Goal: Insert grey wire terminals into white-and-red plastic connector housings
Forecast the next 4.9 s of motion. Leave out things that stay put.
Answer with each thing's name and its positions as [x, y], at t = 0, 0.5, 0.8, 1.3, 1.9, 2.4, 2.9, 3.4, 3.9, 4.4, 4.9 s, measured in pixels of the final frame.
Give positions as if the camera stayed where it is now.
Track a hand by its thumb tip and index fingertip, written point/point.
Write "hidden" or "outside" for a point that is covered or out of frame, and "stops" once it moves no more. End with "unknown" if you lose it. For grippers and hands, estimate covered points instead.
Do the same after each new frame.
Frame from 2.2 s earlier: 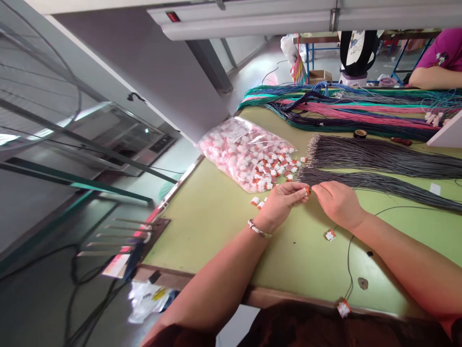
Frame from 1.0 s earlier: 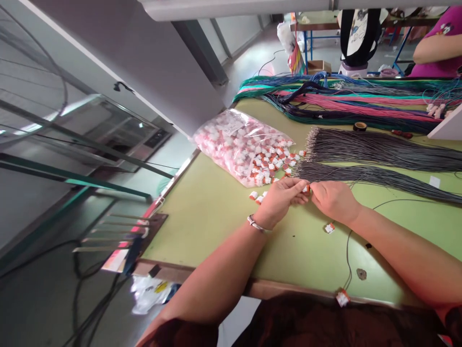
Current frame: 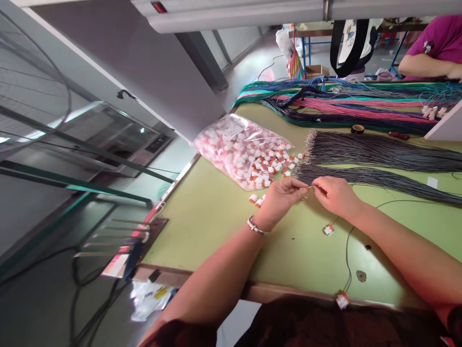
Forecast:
left hand: [310, 191]/[307, 189] [308, 190]/[305, 189] [308, 188]/[304, 186] [307, 187]/[303, 185] [310, 191]/[306, 185] [309, 189]/[305, 190] [307, 187]/[301, 200] [309, 189]/[307, 195] [309, 189]/[305, 198] [310, 191]/[305, 199] [308, 190]/[306, 188]

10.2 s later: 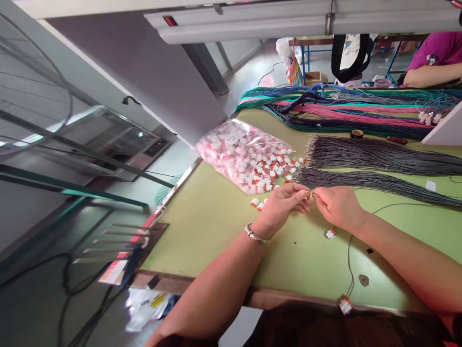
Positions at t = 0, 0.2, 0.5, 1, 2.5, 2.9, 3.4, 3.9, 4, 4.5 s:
white-and-red connector housing: [308, 195] [306, 194] [307, 194] [308, 195] [308, 202] [311, 209] [310, 209] [309, 217] [309, 217] [310, 195]
grey wire with terminal: [313, 193] [313, 192] [313, 191] [313, 193] [313, 200] [316, 209] [316, 211] [316, 217] [316, 217] [316, 198]
left hand: [309, 191]/[309, 192] [310, 194]/[308, 191] [308, 195]/[310, 192] [309, 194]/[310, 191] [312, 206]/[309, 199] [315, 215]/[311, 206] [313, 212]/[310, 206] [294, 197]/[299, 195] [292, 204]/[298, 204] [308, 202]/[311, 188]
right hand: [317, 195]/[318, 201] [316, 195]/[316, 202] [315, 192]/[314, 200] [318, 195]/[318, 200] [313, 207]/[311, 202] [313, 216]/[314, 211] [313, 218]/[324, 215] [319, 212]/[321, 210] [318, 220]/[320, 217] [316, 201]/[318, 205]

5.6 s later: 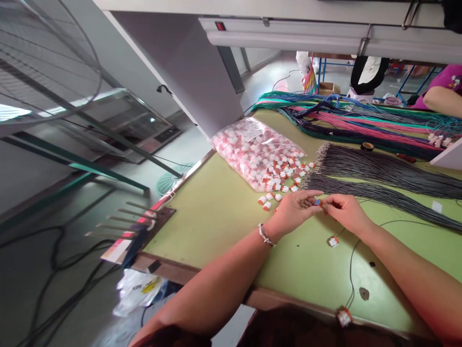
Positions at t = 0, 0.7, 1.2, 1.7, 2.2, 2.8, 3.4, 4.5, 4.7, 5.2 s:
small blue plastic piece: [317, 202] [317, 205] [317, 203] [316, 207] [316, 300] stops
left hand: [322, 208]/[323, 196] [320, 208]/[322, 205] [318, 205]/[320, 204] [319, 202]/[314, 204] [317, 209]/[317, 197] [324, 209]/[322, 204] [317, 202]/[319, 204] [322, 207]/[322, 210] stops

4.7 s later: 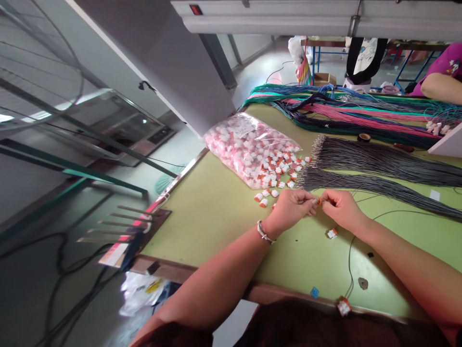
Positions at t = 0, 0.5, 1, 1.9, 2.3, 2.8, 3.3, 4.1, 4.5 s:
left hand: [318, 202]/[319, 205] [318, 202]/[319, 206] [319, 205]/[318, 208] [320, 207]/[321, 191] [322, 202]/[324, 198] [321, 197]/[320, 202] [323, 200]/[318, 196] [319, 202]/[320, 194] [316, 198]/[315, 193]

